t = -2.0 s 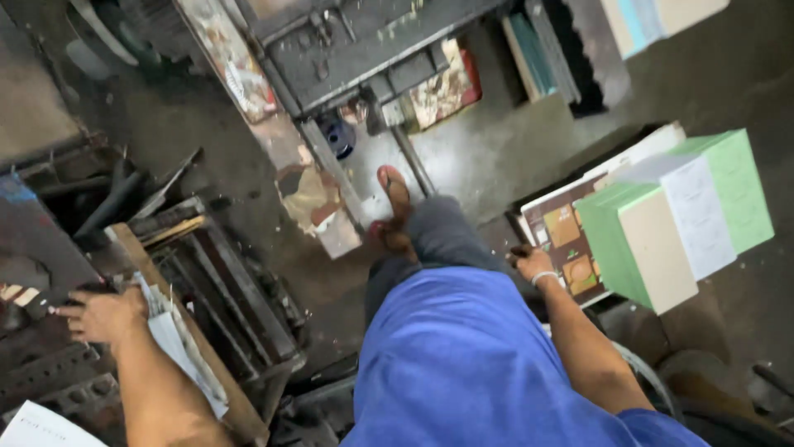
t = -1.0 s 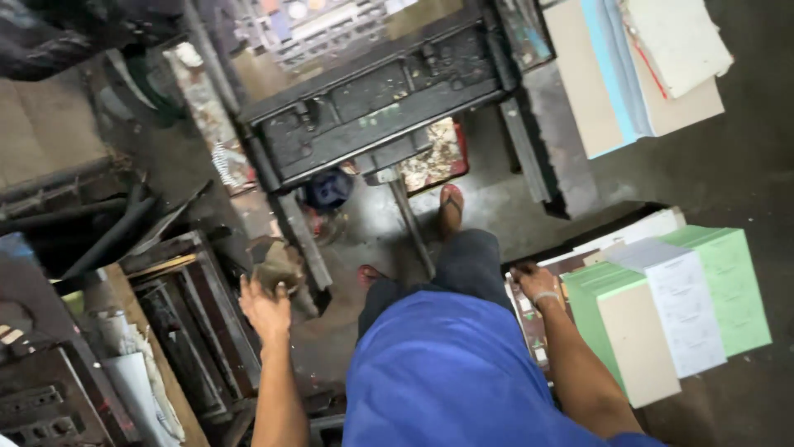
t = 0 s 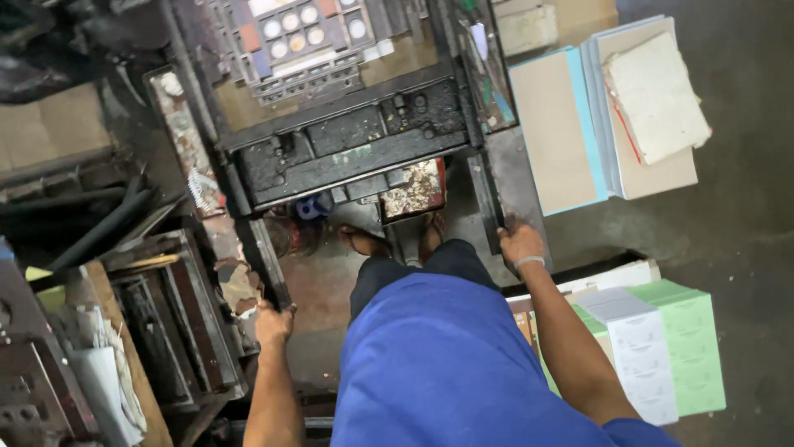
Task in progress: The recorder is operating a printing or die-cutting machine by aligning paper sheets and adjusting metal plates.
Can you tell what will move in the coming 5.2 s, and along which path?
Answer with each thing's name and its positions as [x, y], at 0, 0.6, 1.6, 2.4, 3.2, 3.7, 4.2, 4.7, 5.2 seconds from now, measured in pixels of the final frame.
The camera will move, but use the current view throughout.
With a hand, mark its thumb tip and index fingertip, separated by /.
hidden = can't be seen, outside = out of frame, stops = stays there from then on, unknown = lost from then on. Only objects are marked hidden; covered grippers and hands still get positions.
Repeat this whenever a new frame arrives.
thin dark metal pin tool: hidden hidden hidden hidden [337, 62] [307, 98] stops
left hand: [293, 306]/[261, 303] [291, 293]/[267, 294] [390, 167]/[371, 138] [325, 127]/[305, 113] stops
right hand: [498, 230]/[509, 228] [498, 236]/[513, 244] [491, 109]/[500, 95] [482, 104]/[495, 85] [346, 52]/[346, 55] [326, 41]/[321, 39] [314, 41]/[313, 39] [314, 40]/[316, 34] [331, 43]/[333, 33]

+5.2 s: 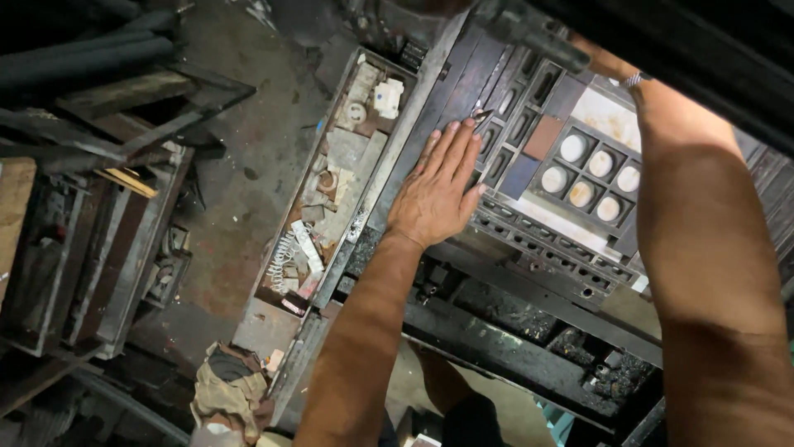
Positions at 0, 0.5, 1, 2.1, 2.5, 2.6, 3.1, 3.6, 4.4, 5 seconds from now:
left hand: [481, 187]/[472, 133] [483, 185]/[476, 131] [481, 176]/[469, 123] [482, 176]/[474, 125] [484, 174]/[474, 123] [484, 175]/[473, 124] [479, 177]/[470, 126] [478, 176]/[469, 126] [481, 166]/[471, 115] [480, 165]/[472, 116]
right hand: [571, 27]/[586, 11] [550, 7]/outside [554, 7]/outside outside outside outside [529, 16]/outside [530, 16]/outside [551, 28]/[546, 13] [471, 98]/[497, 87]

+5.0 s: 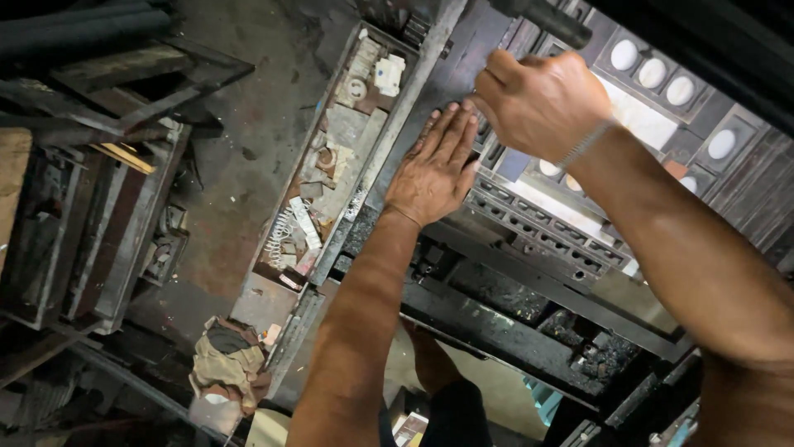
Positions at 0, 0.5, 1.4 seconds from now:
right hand: [475, 101]/[501, 93] [508, 99]/[511, 85] [512, 123]/[521, 153]

